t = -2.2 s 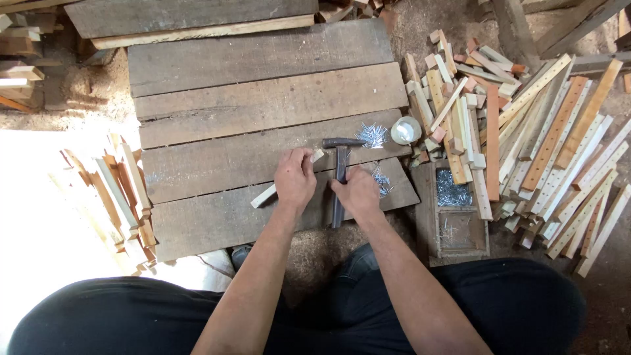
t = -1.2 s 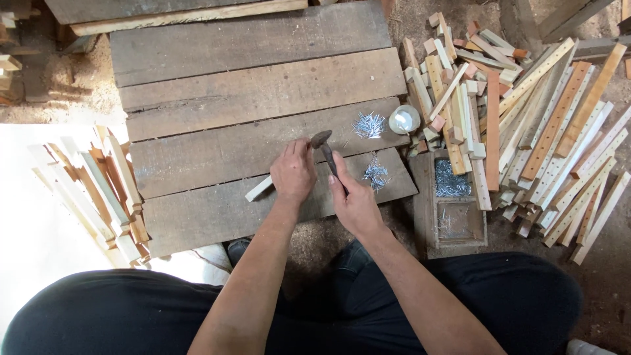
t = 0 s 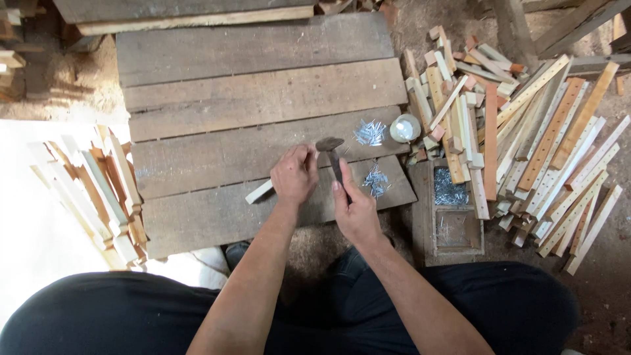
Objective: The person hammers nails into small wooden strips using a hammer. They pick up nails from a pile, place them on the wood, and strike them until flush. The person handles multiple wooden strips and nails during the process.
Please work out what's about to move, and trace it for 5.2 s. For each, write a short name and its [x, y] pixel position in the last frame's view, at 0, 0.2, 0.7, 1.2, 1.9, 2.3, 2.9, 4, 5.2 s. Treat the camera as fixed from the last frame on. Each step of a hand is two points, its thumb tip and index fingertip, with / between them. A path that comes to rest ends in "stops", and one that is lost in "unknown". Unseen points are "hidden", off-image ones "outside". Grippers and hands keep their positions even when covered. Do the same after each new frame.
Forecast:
dark metal hammer: [336, 166] [335, 168] [328, 167] [334, 165] [331, 179] [331, 179] [331, 179] [332, 175] [319, 172]
left hand: [313, 155]/[313, 156] [311, 158]/[311, 155] [307, 166]/[307, 157] [307, 161]/[306, 156] [301, 165]/[295, 163] [305, 164]/[298, 163] [304, 163]/[299, 157] [297, 153]/[300, 153] [299, 161]/[299, 157]
right hand: [340, 186]/[341, 164] [338, 187]/[339, 164] [332, 186]/[332, 159] [336, 182]/[338, 158] [345, 170]/[342, 178] [345, 158]/[346, 157] [345, 158]/[346, 157] [324, 183]/[343, 173] [323, 186]/[320, 177]

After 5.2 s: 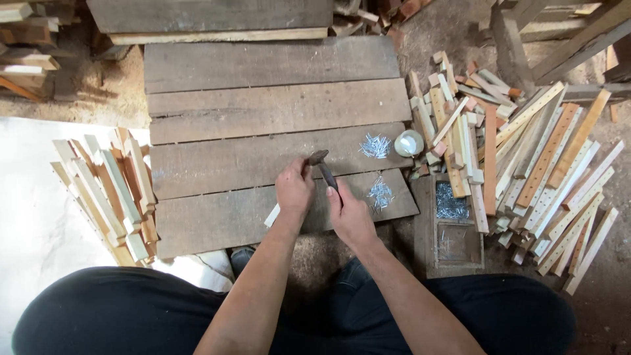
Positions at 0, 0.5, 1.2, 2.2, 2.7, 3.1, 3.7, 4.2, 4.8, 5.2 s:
dark metal hammer: [328, 177] [328, 170] [327, 169] [346, 187] stops
pale wooden strip with end blocks: [288, 195] [289, 192] [289, 192] [297, 189] [345, 192] [345, 191] [356, 187] [354, 192] [348, 176] [329, 162]
thin glue applicator stick: [409, 147] [409, 147] [409, 147] [409, 147] [409, 148] [414, 150] [403, 154] [398, 162] [374, 183] [350, 212]
left hand: [308, 168]/[308, 163] [309, 168]/[304, 163] [309, 168]/[304, 165] [300, 163]/[303, 170] [346, 169]/[350, 174] [348, 168]/[350, 172] [358, 166]/[366, 168] [360, 166]/[370, 168] [346, 157]/[356, 157] [326, 144]/[336, 143]
right hand: [332, 190]/[329, 182] [328, 186]/[326, 194] [327, 184]/[331, 194] [346, 190]/[346, 193] [407, 158]/[408, 160] [425, 148]/[423, 156] [414, 159]/[411, 160] [407, 171]/[405, 167] [394, 193]/[391, 189] [367, 219]/[363, 209]

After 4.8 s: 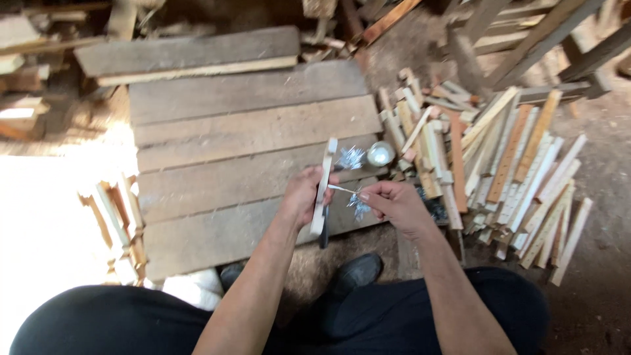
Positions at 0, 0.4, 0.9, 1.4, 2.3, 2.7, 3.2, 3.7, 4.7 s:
pale wooden strip with end blocks: [323, 186] [304, 175] [305, 175] [280, 177] [277, 187] stops
thin glue applicator stick: [345, 190] [322, 218] [322, 211] [388, 161] [383, 157] stops
yellowish wooden strip: hidden hidden hidden hidden hidden hidden [492, 162] [350, 156] [342, 157]
left hand: [321, 169]/[330, 169] [301, 158]/[311, 157] [302, 159]/[311, 158] [280, 170]/[280, 170] [430, 202]/[425, 193] [459, 198]/[454, 191] [448, 191]/[444, 186] [349, 154]/[354, 154] [334, 184]/[336, 174]
right hand: [363, 198]/[361, 194] [339, 223]/[335, 214] [337, 217]/[336, 210] [391, 170]/[391, 168] [468, 197]/[471, 197] [460, 179]/[472, 194] [500, 174]/[489, 178] [350, 213]/[358, 209] [320, 208]/[321, 210]

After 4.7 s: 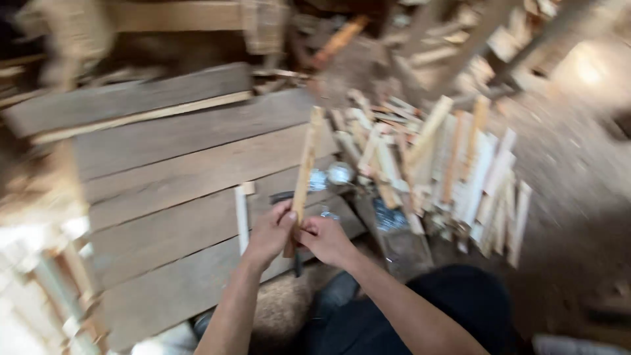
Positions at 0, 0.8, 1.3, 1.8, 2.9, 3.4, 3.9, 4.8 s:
pale wooden strip with end blocks: [243, 222] [243, 222] [243, 222] [243, 222] [267, 206] [287, 211] [282, 210] [264, 195]
orange wooden strip with holes: [454, 160] [452, 151] [451, 153] [314, 169] [252, 209] [283, 213] [279, 211] [260, 199]
yellowish wooden strip: [304, 181] [430, 158] [425, 170] stops
left hand: [299, 210]/[301, 199] [428, 199]/[427, 193] [425, 180]/[419, 178] [327, 184]/[316, 181] [247, 211]/[247, 197] [287, 209]/[281, 199] [286, 208]/[277, 201] [263, 193]/[256, 190]
right hand: [289, 235]/[291, 237] [434, 194]/[448, 193] [450, 189]/[447, 185] [336, 209]/[325, 209] [270, 225]/[269, 220] [290, 226]/[287, 222] [284, 225]/[281, 220] [288, 247]/[292, 229]

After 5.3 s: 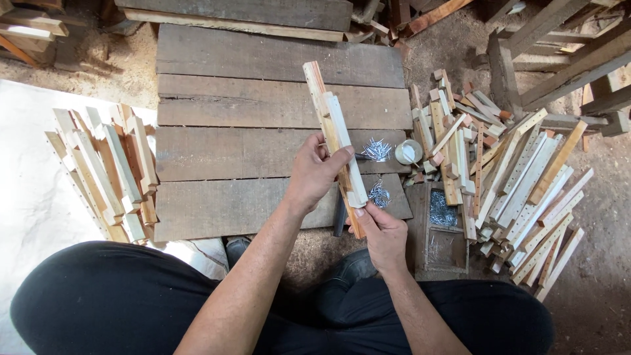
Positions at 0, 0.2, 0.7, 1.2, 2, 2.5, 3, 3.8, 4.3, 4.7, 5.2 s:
pale wooden strip with end blocks: [345, 150] [345, 149] [342, 150] [344, 151] [340, 175] [365, 178] [351, 169] [334, 160] [327, 169] [326, 165] [323, 162]
orange wooden strip with holes: [333, 151] [333, 150] [340, 145] [342, 148] [340, 174] [349, 178] [351, 170] [333, 153] [325, 170] [312, 164] [309, 161]
left hand: [350, 148]/[339, 139] [352, 148]/[340, 138] [350, 154]/[349, 132] [352, 156]/[349, 135] [329, 135]/[345, 131] [341, 148]/[346, 125] [367, 166]/[360, 162] [344, 144]/[339, 149] [342, 157]/[335, 158] [307, 156]/[314, 149] [311, 153]/[316, 140]
right hand: [356, 209]/[360, 195] [356, 209]/[360, 195] [354, 214]/[361, 201] [355, 215]/[358, 201] [343, 225]/[336, 231] [373, 215]/[342, 211] [353, 213]/[349, 217] [344, 218]/[350, 198] [334, 187]/[329, 183] [333, 181]/[321, 182] [327, 177]/[314, 179]

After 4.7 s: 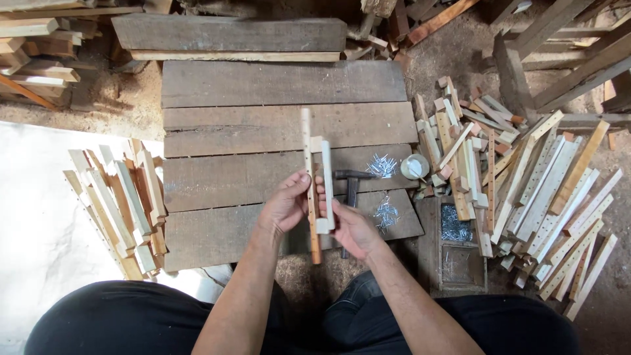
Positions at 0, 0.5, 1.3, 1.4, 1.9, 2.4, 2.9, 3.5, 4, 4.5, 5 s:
dark metal hammer: [352, 198] [352, 198] [352, 198] [352, 198] [352, 198] [352, 198] [352, 198] [352, 198] [356, 195] [337, 174] [334, 177]
pale wooden strip with end blocks: [326, 185] [323, 183] [294, 204] [294, 205] hidden hidden hidden hidden hidden hidden hidden
orange wooden strip with holes: [311, 186] [307, 184] [300, 191] [301, 189] [296, 196] [296, 196] [296, 196] [298, 191] [299, 188] [295, 195] [296, 196]
left hand: [307, 178]/[314, 170] [309, 176]/[314, 161] [308, 188]/[302, 186] [311, 189]/[302, 183] [373, 190]/[375, 174] [371, 181]/[372, 171] [340, 174]/[344, 174] [309, 166]/[313, 164] [310, 164]/[313, 163] [309, 169]/[314, 167] [309, 172]/[313, 169]
right hand: [333, 202]/[321, 204] [327, 199]/[315, 200] [310, 176]/[313, 178] [327, 171]/[327, 176] [383, 174]/[383, 169] [394, 173]/[391, 171] [345, 174]/[340, 175] [344, 207]/[355, 208] [348, 197]/[346, 204] [343, 193]/[342, 173] [341, 199]/[339, 178]

